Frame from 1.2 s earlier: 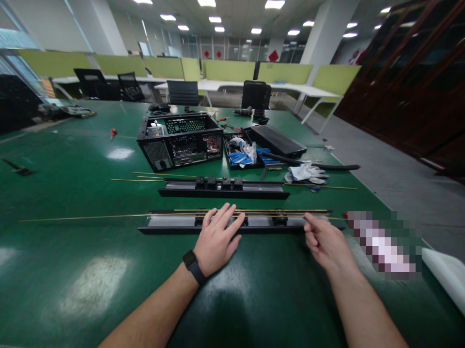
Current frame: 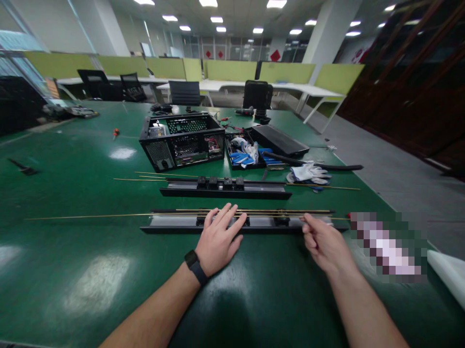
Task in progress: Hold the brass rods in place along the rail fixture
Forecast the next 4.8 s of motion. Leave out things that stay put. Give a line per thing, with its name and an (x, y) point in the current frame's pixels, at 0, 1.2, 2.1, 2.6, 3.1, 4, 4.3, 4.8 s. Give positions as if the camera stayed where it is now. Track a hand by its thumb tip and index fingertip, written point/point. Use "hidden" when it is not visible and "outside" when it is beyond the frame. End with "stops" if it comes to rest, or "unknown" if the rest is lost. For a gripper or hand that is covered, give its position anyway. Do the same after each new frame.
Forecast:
long thin brass rod: (292, 216) (278, 215) (253, 215) (246, 215) (236, 215) (213, 215) (204, 215) (200, 214)

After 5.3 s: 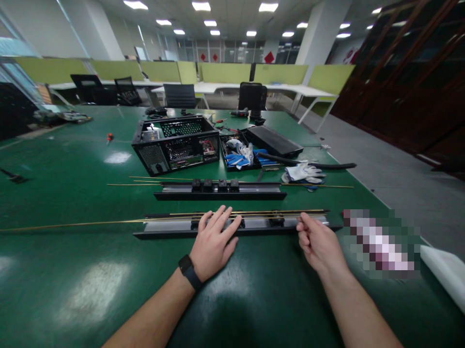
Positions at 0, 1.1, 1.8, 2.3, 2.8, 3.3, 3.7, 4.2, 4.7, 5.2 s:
long thin brass rod: (187, 218) (179, 220) (171, 222) (172, 221) (172, 221) (177, 221) (193, 219) (202, 218) (214, 218) (227, 217)
right hand: (299, 212)/(300, 220) (295, 213)/(296, 222) (287, 215)/(287, 222) (288, 214)/(290, 222) (293, 213)/(297, 221) (297, 211)/(299, 221) (307, 209)/(305, 218) stops

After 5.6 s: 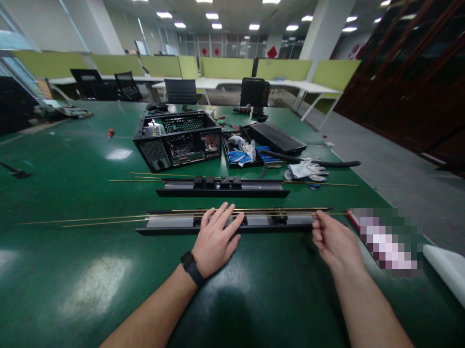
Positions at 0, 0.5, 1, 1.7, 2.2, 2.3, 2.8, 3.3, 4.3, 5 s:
long thin brass rod: (240, 215) (248, 214) (257, 214) (274, 213) (286, 214) (286, 214) (293, 214) (296, 214) (309, 214) (317, 214)
right hand: (315, 208)/(315, 216) (313, 209)/(314, 216) (314, 209)/(315, 216) (313, 208)/(312, 215) (311, 209)/(312, 216) (309, 208)/(309, 215) (313, 207)/(313, 215) (300, 211)/(302, 220) (317, 209)/(321, 218) (319, 208)/(321, 217)

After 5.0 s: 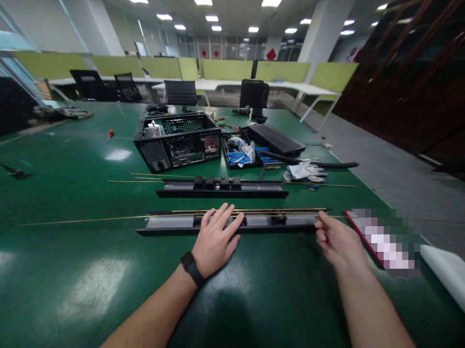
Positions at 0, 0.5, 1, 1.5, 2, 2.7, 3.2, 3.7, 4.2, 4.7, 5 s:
long thin brass rod: (315, 215) (316, 214) (320, 214) (314, 215) (310, 215) (303, 215) (295, 213) (286, 214) (271, 214) (249, 215) (243, 216)
right hand: (317, 208)/(320, 217) (306, 210)/(310, 219) (312, 209)/(315, 218) (308, 209)/(311, 217) (308, 210)/(309, 217) (311, 211)/(312, 217) (313, 209)/(314, 216) (310, 210)/(310, 216) (308, 209)/(306, 216) (303, 210)/(303, 217) (310, 209)/(310, 217)

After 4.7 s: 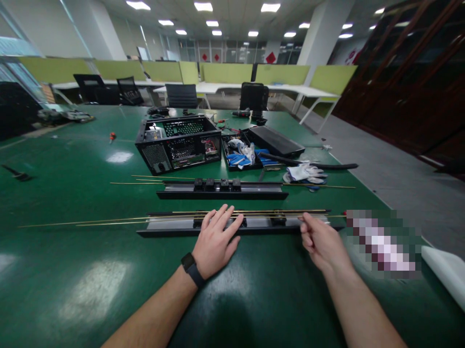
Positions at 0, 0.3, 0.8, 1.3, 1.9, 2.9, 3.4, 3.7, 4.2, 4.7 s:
long thin brass rod: (248, 217) (243, 217) (236, 218) (208, 218) (194, 217) hidden hidden hidden (193, 217) (204, 217)

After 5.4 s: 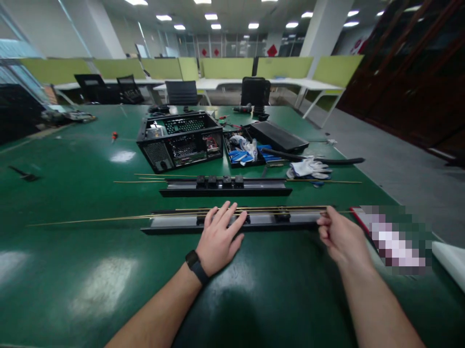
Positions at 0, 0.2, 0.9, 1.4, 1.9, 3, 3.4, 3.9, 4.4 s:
long thin brass rod: (222, 213) (247, 212) (263, 212) (252, 213) (257, 212) (260, 210) (259, 210) (264, 210) (259, 210)
left hand: (242, 234)/(248, 214) (242, 234)/(248, 214) (241, 233)/(248, 214) (242, 233)/(248, 214) (234, 228)/(248, 214) stops
right hand: (328, 204)/(325, 213) (312, 205)/(312, 214) (326, 203)/(325, 214) (310, 208)/(311, 216) (315, 207)/(317, 214) (312, 206)/(312, 214) (314, 205)/(315, 215) (313, 206)/(312, 214) (308, 207)/(308, 215)

